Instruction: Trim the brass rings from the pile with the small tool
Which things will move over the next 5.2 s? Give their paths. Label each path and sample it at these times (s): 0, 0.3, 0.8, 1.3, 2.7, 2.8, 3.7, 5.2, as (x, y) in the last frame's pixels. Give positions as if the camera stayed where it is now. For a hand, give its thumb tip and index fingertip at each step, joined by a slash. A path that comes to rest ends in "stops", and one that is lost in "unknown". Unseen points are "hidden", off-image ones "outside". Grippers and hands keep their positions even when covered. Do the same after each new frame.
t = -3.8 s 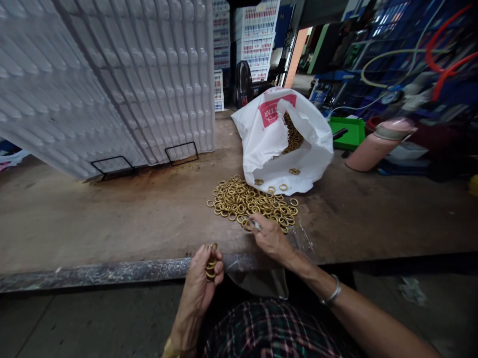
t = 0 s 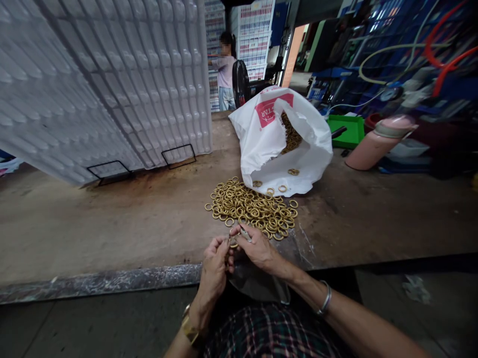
handful of brass rings: hidden hidden hidden hidden (228, 285) (227, 285) (215, 272) hidden
brass ring: (234, 243) (234, 241) (232, 244) hidden (235, 253) (234, 253) hidden hidden
left hand: (229, 239)/(229, 241) (230, 247)/(232, 238) (230, 246)/(236, 248) (235, 243)/(237, 251) (233, 253)/(234, 264) (229, 254)/(230, 264) (215, 247)/(219, 257) (232, 241)/(232, 248)
right hand: (236, 237)/(231, 237) (238, 236)/(234, 237) (235, 237)/(238, 246) (235, 238)/(241, 247) (248, 249)/(240, 244) (249, 248)/(241, 244) (246, 237)/(239, 232) (235, 234)/(242, 244)

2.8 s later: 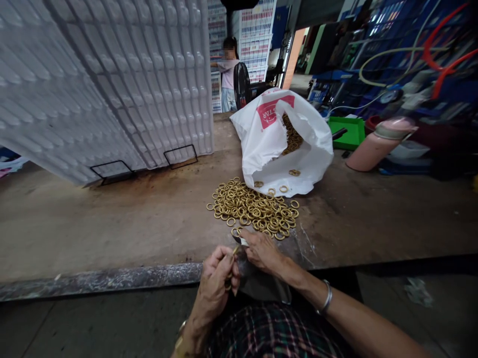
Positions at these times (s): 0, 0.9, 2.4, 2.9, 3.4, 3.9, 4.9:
small metal snips: (242, 241) (239, 234) (245, 235) (244, 234) (242, 231) (248, 231) (250, 237)
handful of brass rings: (229, 282) (216, 270) hidden hidden hidden hidden (230, 263)
left hand: (231, 252)/(232, 263) (217, 245)/(221, 256) (233, 240)/(234, 247) (235, 239)/(235, 247) (235, 236)/(237, 246) (240, 239)/(241, 246) (235, 236)/(236, 243)
right hand: (250, 248)/(242, 243) (247, 236)/(240, 231) (236, 233)/(243, 243) (235, 234)/(241, 243) (235, 232)/(241, 240) (242, 232)/(245, 241) (243, 234)/(245, 244)

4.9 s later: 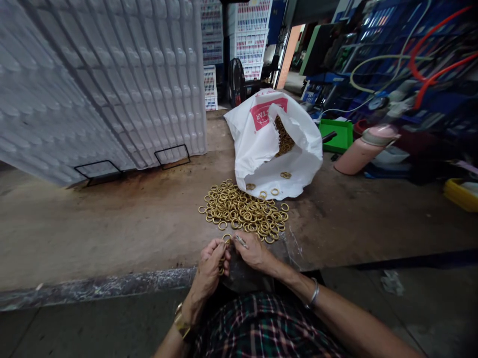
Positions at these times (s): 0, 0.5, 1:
right hand: (234, 239)/(236, 249) (238, 251)/(231, 247) (239, 245)/(233, 242)

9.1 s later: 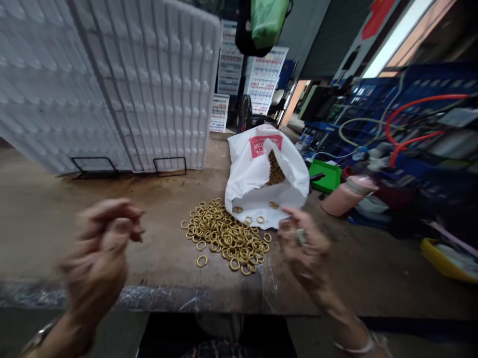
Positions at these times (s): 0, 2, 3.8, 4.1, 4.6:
small metal snips: (301, 237) hidden (246, 235) (244, 211) (245, 210)
left hand: (138, 218)/(141, 210) (190, 217)/(189, 214) unknown
right hand: (286, 229)/(282, 213) (240, 205)/(238, 206) (248, 236)/(240, 230) (243, 213)/(240, 211) (244, 213)/(242, 211)

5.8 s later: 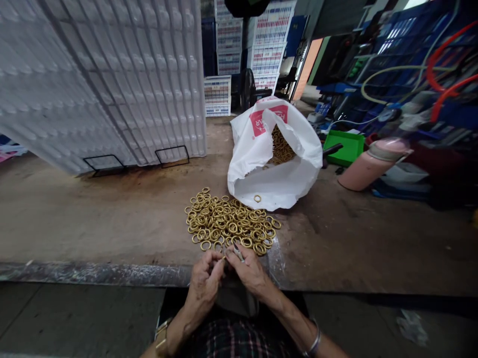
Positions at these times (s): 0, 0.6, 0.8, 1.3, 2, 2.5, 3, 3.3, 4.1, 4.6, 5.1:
small metal snips: (238, 253) (239, 252) (231, 262) (223, 265) (220, 249) (225, 247) (227, 252) (226, 252) (218, 264) (204, 248) (209, 250)
brass ring: (225, 259) (223, 259) (218, 256) (215, 256) (201, 274) (196, 277) hidden hidden hidden (182, 296) (184, 287)
brass ring: hidden hidden hidden hidden hidden hidden (212, 256) (213, 257) (209, 258) (192, 273) (186, 280)
left hand: (226, 259)/(225, 264) (224, 259)/(223, 269) (220, 258)/(220, 268) (215, 258)/(215, 269) (201, 270)/(206, 279) (200, 256)/(203, 262) (213, 258)/(216, 264) (212, 258)/(215, 268) (208, 260)/(207, 274) (189, 266)/(196, 274) (190, 258)/(193, 263)
right hand: (227, 251)/(229, 262) (228, 251)/(224, 256) (228, 261)/(222, 266) (229, 273)/(217, 266) (224, 254)/(218, 245) (224, 249)/(220, 245) (214, 250)/(216, 257) (214, 250)/(217, 261) (224, 267)/(216, 264) (214, 254)/(207, 244) (216, 254)/(208, 248)

